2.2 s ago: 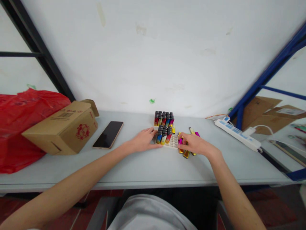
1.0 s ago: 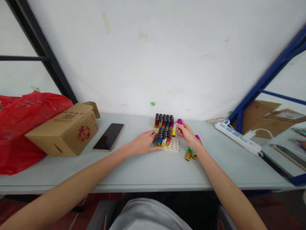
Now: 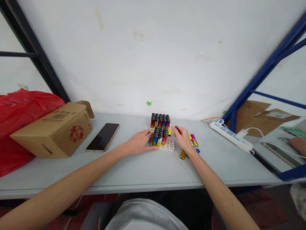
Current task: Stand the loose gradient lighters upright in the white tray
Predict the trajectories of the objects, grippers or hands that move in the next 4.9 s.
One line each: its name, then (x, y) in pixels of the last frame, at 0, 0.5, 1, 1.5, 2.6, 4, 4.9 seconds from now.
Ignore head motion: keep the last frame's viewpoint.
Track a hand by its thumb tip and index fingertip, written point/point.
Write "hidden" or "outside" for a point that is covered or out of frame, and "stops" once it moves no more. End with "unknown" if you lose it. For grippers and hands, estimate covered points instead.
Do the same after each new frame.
pink-gold gradient lighter: (179, 130) (179, 130) (181, 130) (181, 128) (165, 141) stops
silver-gold gradient lighter: (169, 132) (169, 132) (169, 132) (169, 132) (169, 132) (173, 130) (177, 128)
right hand: (172, 127)/(176, 136) (172, 126)/(177, 134) (174, 126)/(179, 135) (176, 125)/(176, 129) (163, 143)/(170, 144) (174, 131)/(173, 124) (173, 125)/(175, 130)

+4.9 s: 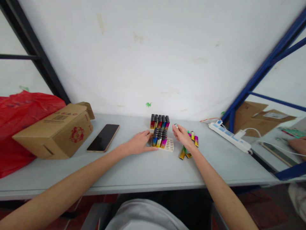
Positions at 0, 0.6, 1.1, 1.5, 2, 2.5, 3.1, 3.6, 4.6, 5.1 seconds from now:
silver-gold gradient lighter: (176, 128) (178, 130) (179, 130) (174, 132) (172, 135) (173, 135) (171, 133) stops
silver-gold gradient lighter: (193, 135) (193, 135) (193, 135) (193, 135) (193, 135) (193, 135) (194, 131) (194, 131) (182, 130) (181, 131)
right hand: (172, 125)/(175, 131) (172, 128)/(177, 136) (173, 128)/(177, 136) (172, 128)/(173, 134) (167, 134)/(171, 139) (168, 135)/(169, 137) (190, 132)/(191, 131) (194, 124)/(193, 125) (177, 127)/(181, 136) (176, 129)/(180, 137)

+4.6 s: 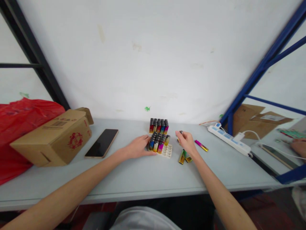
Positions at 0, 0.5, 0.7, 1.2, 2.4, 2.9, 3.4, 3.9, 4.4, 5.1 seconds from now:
silver-gold gradient lighter: (181, 134) (180, 135) (179, 135) (178, 136) (167, 143) stops
right hand: (176, 131)/(180, 140) (175, 133)/(179, 141) (173, 133)/(180, 142) (172, 134)/(177, 141) (166, 140)/(171, 146) (166, 141)/(170, 146) (183, 136)/(180, 135) (183, 128)/(183, 126) (179, 127)/(179, 134) (177, 130)/(182, 139)

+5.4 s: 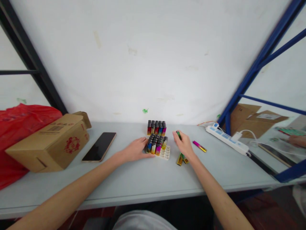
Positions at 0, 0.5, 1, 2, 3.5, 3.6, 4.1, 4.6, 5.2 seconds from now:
green-gold gradient lighter: (179, 135) (171, 144) (165, 144) stops
pink-gold gradient lighter: (199, 146) (199, 146) (199, 146) (199, 145) (175, 137) (175, 137) (174, 138) (175, 135) (168, 148)
right hand: (173, 133)/(176, 140) (167, 139)/(174, 145) (164, 145)/(170, 151) (197, 144)/(197, 142) (173, 131)/(175, 140) (174, 131)/(175, 140) (172, 132)/(174, 141) (175, 130)/(171, 132) (165, 148)/(169, 150)

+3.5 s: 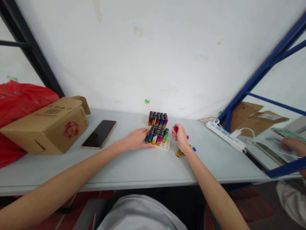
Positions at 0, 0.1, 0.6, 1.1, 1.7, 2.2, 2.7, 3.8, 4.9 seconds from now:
pink-gold gradient lighter: (176, 130) (176, 130) (175, 131) (177, 127) (168, 140) (164, 138) stops
blue-gold gradient lighter: (192, 149) (192, 149) (192, 149) (192, 149) (192, 149) (190, 150) (189, 150) (182, 128) (182, 133)
right hand: (175, 123)/(176, 132) (175, 124)/(176, 132) (174, 124)/(175, 133) (177, 122)/(173, 124) (166, 140)/(169, 141) (163, 139)/(171, 142) (193, 148)/(191, 145) (180, 126)/(179, 126) (176, 130)/(179, 138)

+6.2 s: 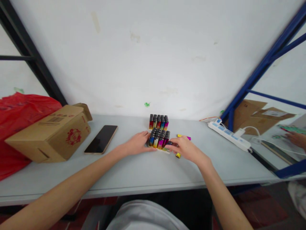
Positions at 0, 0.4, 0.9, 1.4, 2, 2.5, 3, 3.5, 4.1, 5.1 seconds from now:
pink-gold gradient lighter: (185, 137) (184, 137) (184, 137) (191, 132) (187, 134) (184, 134) (181, 133) (172, 136) (170, 138) (169, 138)
right hand: (164, 146)/(170, 151) (170, 141)/(176, 148) (188, 139)/(187, 138) (192, 127)/(191, 126) (179, 130)/(185, 139) (178, 129)/(184, 139) (176, 130)/(178, 137) (172, 133)/(173, 139) (169, 137)/(171, 142) (188, 144)/(189, 143)

